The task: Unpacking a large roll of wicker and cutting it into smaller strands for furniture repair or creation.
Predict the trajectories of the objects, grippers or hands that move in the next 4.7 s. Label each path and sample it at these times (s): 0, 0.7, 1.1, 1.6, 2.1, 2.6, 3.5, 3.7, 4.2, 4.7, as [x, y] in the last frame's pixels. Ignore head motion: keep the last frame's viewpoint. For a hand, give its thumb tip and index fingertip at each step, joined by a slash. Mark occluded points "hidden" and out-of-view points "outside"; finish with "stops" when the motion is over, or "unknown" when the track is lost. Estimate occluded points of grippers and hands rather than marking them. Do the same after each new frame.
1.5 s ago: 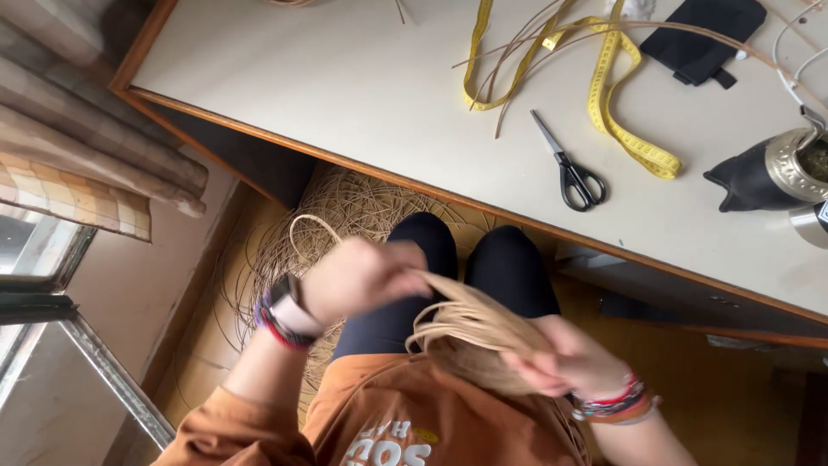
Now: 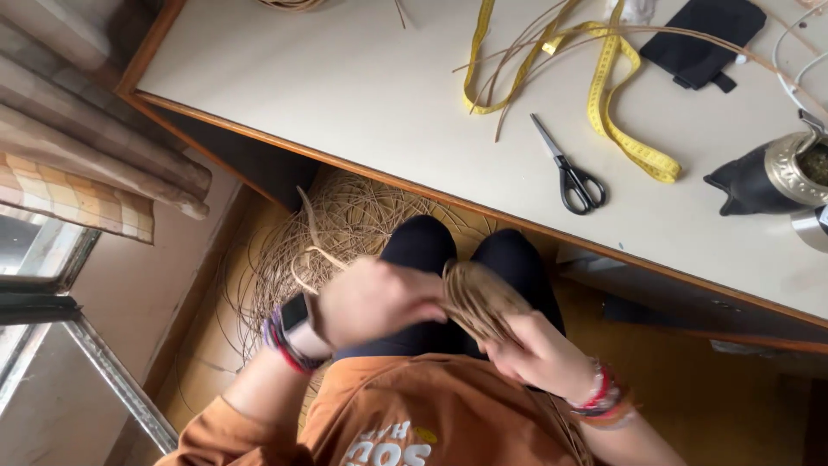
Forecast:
coiled roll of tan wicker: [484, 306] [460, 277] [597, 253] [466, 337] [566, 240] [460, 292] [491, 278] [484, 324] [553, 236] [494, 298]
left hand: [448, 314]/[430, 303] [473, 358]/[452, 344] [394, 264]/[385, 258] [456, 327]/[442, 306] [445, 292]/[440, 283] [446, 331]/[437, 336] [428, 267]/[453, 232] [401, 221]/[407, 221] [413, 258]/[409, 253] [461, 328]/[479, 234]
right hand: [488, 343]/[493, 350] [476, 321]/[481, 327] [665, 293]/[656, 290] [478, 384]/[493, 365] [547, 302]/[542, 300] [470, 347]/[476, 313] [507, 324]/[522, 320] [514, 345]/[510, 337] [581, 267]/[592, 284] [499, 340]/[503, 346]

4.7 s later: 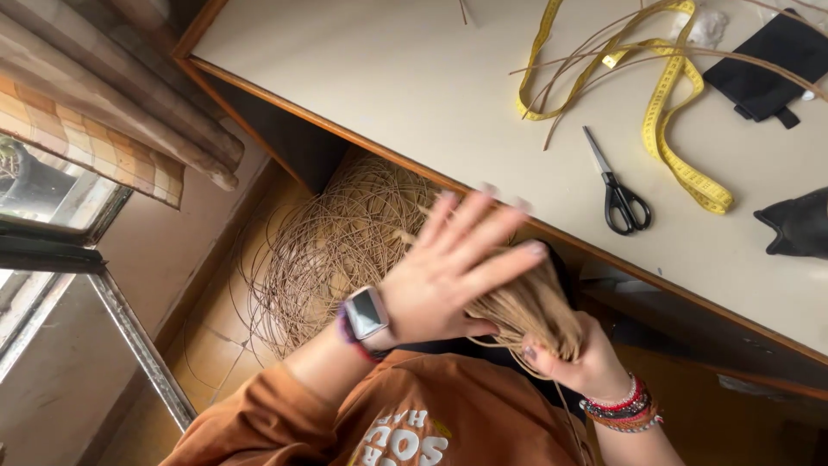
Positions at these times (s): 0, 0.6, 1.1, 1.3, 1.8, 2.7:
coiled roll of tan wicker: [528, 308] [524, 320] [491, 308] [479, 290] [523, 310] [509, 356]
left hand: [491, 333]/[529, 243] [490, 294]/[497, 285] [528, 310]/[513, 316] [543, 304]/[532, 304] [468, 265]/[504, 235] [507, 267]/[510, 247]
right hand: [529, 351]/[532, 357] [541, 381]/[533, 344] [511, 366]/[520, 283] [514, 348]/[518, 265] [538, 348]/[538, 319] [555, 381]/[563, 376]

